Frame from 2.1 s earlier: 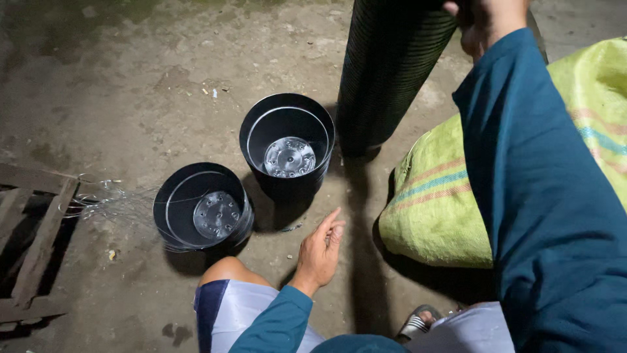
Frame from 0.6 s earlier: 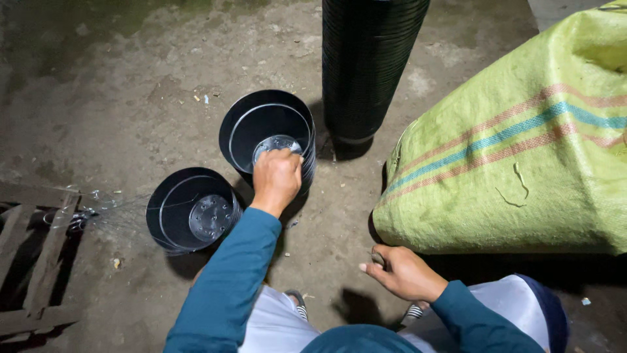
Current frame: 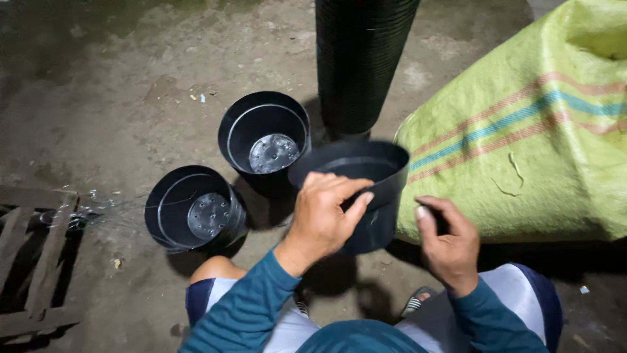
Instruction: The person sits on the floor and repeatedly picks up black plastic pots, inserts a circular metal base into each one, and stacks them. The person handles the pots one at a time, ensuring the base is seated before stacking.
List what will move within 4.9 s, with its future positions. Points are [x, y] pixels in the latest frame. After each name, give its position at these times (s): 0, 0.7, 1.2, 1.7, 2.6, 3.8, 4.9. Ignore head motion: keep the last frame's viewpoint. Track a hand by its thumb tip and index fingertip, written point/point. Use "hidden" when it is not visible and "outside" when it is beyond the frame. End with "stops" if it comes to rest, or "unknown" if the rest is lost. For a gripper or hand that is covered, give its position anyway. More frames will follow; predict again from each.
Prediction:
black plastic pot: [353, 191] [355, 205] [345, 208] [347, 201] [389, 211] [337, 221] [338, 222]
small pointed hand tool: [431, 214] [390, 225] [386, 234] [387, 234] [455, 186] [369, 235] [414, 240]
left hand: [370, 197]/[368, 184] [369, 221]/[369, 210] [370, 235]/[372, 224] [367, 238]/[368, 229] [352, 268]/[364, 260] [352, 232]/[353, 223] [363, 248]/[367, 237]
right hand: [420, 211]/[420, 199] [384, 227]/[388, 214] [377, 237]/[384, 230] [383, 241]/[383, 230] [442, 201]/[446, 198] [363, 238]/[363, 227] [412, 237]/[404, 236]

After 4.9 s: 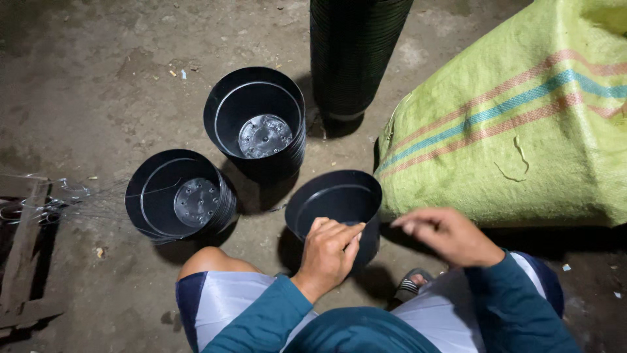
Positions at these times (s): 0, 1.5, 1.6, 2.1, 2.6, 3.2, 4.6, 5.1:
black plastic pot: [335, 211] [343, 215] [337, 216] [330, 218] [325, 214] [322, 216] hidden hidden
small pointed hand tool: [411, 227] [410, 175] [391, 200] [359, 227] [360, 231] [358, 233] [440, 195] [426, 200]
left hand: [361, 236]/[365, 225] [351, 232]/[352, 226] [346, 225]/[346, 218] [341, 224]/[341, 218] [342, 230]/[344, 221] [347, 239]/[348, 227] outside [297, 136]/[292, 140]
right hand: [409, 224]/[401, 222] [410, 176]/[407, 169] [387, 204]/[386, 190] [353, 230]/[353, 220] [353, 233]/[356, 224] [350, 236]/[360, 230] [429, 196]/[429, 194] [416, 202]/[416, 199]

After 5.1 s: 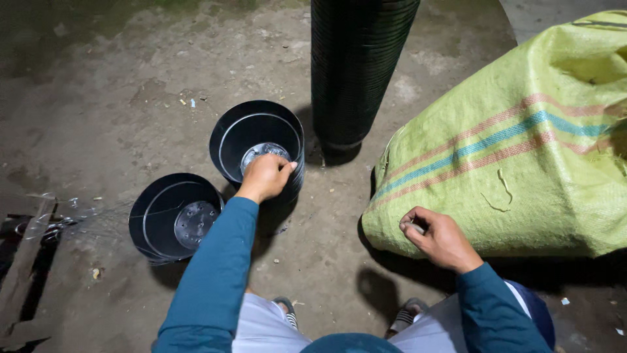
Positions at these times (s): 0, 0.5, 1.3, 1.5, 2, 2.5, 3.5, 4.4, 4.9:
black plastic pot: [257, 145] [237, 130] [342, 243] [341, 241] [335, 237] [326, 230] [352, 218] [341, 255] [324, 238]
small pointed hand tool: [414, 227] [406, 225] [373, 244] [373, 245] [371, 247] [367, 250] [425, 210] [373, 236] [355, 251]
left hand: [294, 164]/[289, 168] [283, 139]/[282, 128] [351, 239]/[352, 228] [350, 240]/[351, 231] [346, 241]/[347, 233] [352, 250]/[354, 242] [363, 279]/[367, 267] [334, 240]/[339, 232] [336, 243]/[336, 237]
right hand: [405, 229]/[405, 226] [396, 224]/[395, 218] [366, 245]/[369, 236] [366, 246]/[368, 236] [363, 246]/[362, 239] [358, 249]/[363, 244] [410, 219]/[414, 218] [369, 239]/[367, 228] [348, 252]/[349, 241]

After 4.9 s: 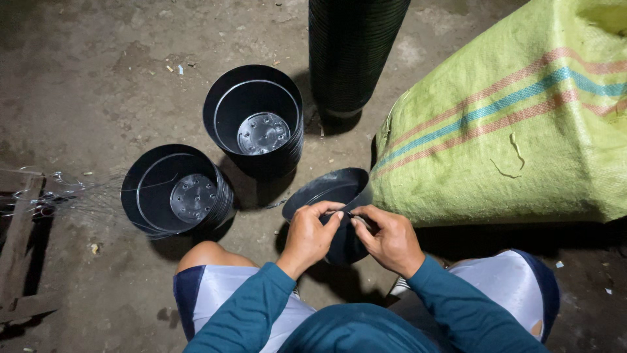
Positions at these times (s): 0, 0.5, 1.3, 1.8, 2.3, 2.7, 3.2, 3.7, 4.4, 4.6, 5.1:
black plastic pot: [331, 208] [322, 204] [333, 197] [349, 195] [380, 217] [338, 206] [327, 206] [323, 205] [326, 210] [325, 210] [315, 210]
small pointed hand tool: [362, 222] [360, 222] [390, 230] [412, 190] [422, 163] [399, 176] [361, 225] [360, 225] [360, 223] [359, 223] [353, 229]
left hand: [341, 214]/[341, 208] [343, 221]/[345, 213] [346, 234]/[353, 222] [383, 256]/[389, 236] [354, 278]/[363, 271] [345, 224]/[347, 216] [337, 219]/[338, 210] [337, 221]/[339, 210] [336, 220]/[338, 212] [336, 221]/[338, 213] [340, 231]/[342, 223]
right hand: [354, 223]/[355, 212] [353, 225]/[356, 217] [384, 235]/[378, 228] [398, 199]/[409, 203] [407, 175]/[417, 182] [396, 180]/[393, 172] [352, 223]/[352, 214] [351, 224]/[351, 218] [351, 223]/[347, 219] [350, 224]/[348, 218] [346, 232]/[353, 227]

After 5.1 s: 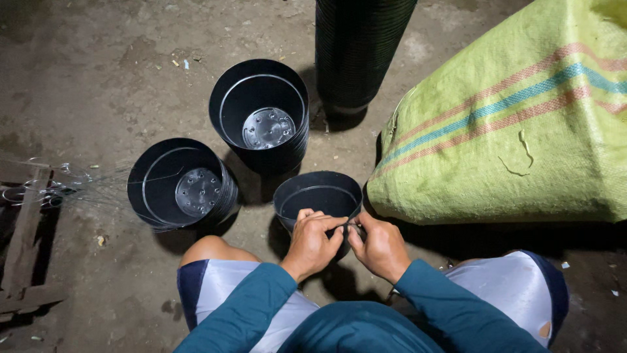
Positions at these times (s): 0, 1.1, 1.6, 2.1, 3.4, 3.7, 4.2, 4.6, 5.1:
black plastic pot: [318, 208] hidden outside outside hidden hidden hidden hidden hidden
black plastic pot: [259, 109] [259, 109] [259, 109] [266, 110] [341, 129] [366, 193] [357, 191] [348, 185] [349, 175]
small pointed hand tool: [357, 227] [457, 181] [441, 185] [415, 196] [433, 189] [398, 203] [391, 204] [387, 210] [415, 214]
right hand: [350, 230]/[356, 226] [457, 182]/[450, 180] [432, 185]/[427, 184] [407, 196]/[404, 198] [421, 187]/[421, 175] [390, 200]/[392, 189] [382, 203]/[384, 194] [377, 209]/[383, 201] [407, 212]/[401, 207]

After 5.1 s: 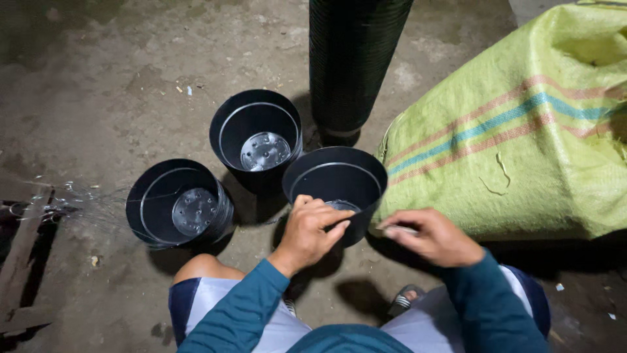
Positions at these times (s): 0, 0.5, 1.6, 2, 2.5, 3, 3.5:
black plastic pot: [335, 191] [359, 185] [328, 223] [324, 220] [315, 217] [327, 200] [380, 226]
small pointed hand tool: [400, 230] [425, 199] [358, 230] [358, 230] [356, 235] [418, 212] [436, 185]
left hand: [348, 226]/[352, 217] [380, 246]/[391, 230] [335, 224]/[338, 219] [338, 227]/[340, 220] [344, 239]/[345, 229] [347, 236]/[349, 227] [360, 294]/[367, 272]
right hand: [392, 228]/[387, 223] [405, 206]/[413, 208] [352, 232]/[352, 222] [352, 234]/[354, 225] [348, 238]/[355, 230] [400, 214]/[406, 220] [416, 195]/[424, 199]

